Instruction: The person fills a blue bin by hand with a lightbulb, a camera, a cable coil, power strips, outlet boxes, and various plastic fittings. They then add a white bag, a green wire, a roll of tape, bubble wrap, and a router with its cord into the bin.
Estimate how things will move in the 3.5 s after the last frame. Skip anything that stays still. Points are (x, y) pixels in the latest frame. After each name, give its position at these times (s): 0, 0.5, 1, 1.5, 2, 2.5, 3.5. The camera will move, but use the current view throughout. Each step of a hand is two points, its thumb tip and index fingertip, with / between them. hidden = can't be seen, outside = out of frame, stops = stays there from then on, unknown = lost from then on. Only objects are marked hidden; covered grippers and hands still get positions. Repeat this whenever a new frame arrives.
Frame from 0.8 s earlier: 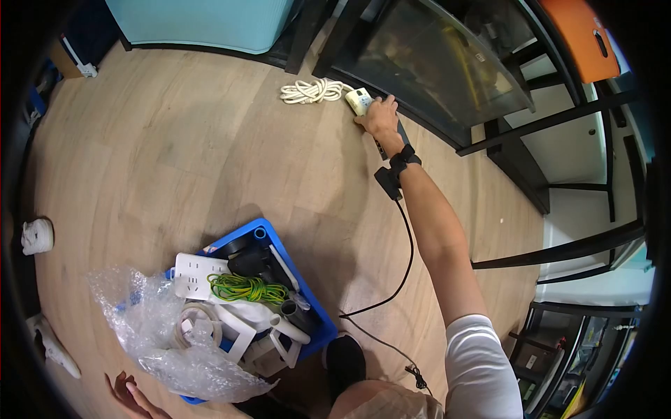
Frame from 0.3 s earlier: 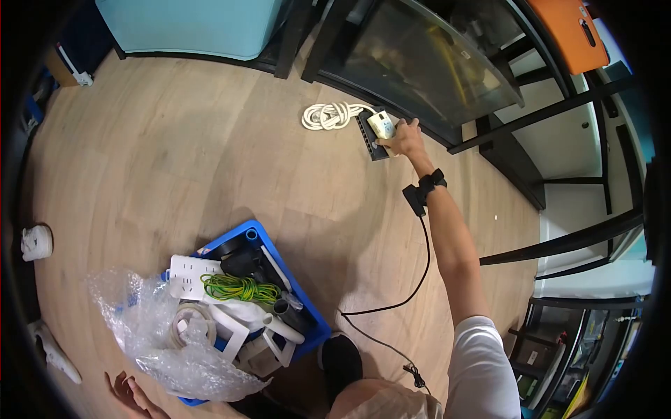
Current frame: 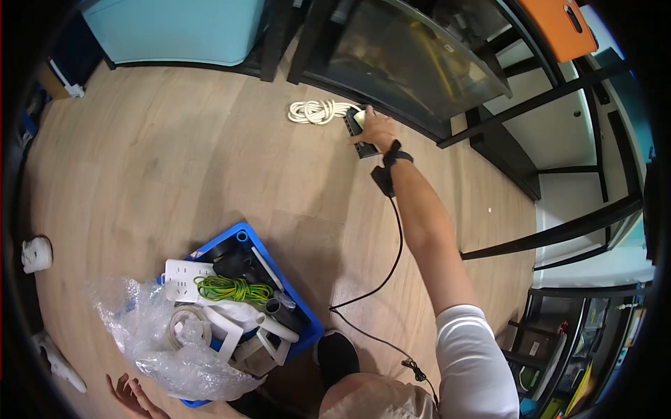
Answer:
black router and cream power strip with coiled cord: (360, 128) (367, 142) (350, 173) (217, 309) (220, 316) stops
left hand: (131, 380)/(107, 374) (131, 382)/(109, 371) (143, 388)/(121, 374) outside/(107, 382) (165, 376)/(148, 352) (163, 376)/(142, 352) (105, 363)/(123, 349)
right hand: (348, 148)/(368, 108) (351, 156)/(358, 146) (335, 221)/(334, 194) (231, 369)/(198, 324) (233, 363)/(205, 330) (282, 363)/(271, 336) (286, 258)/(291, 248)

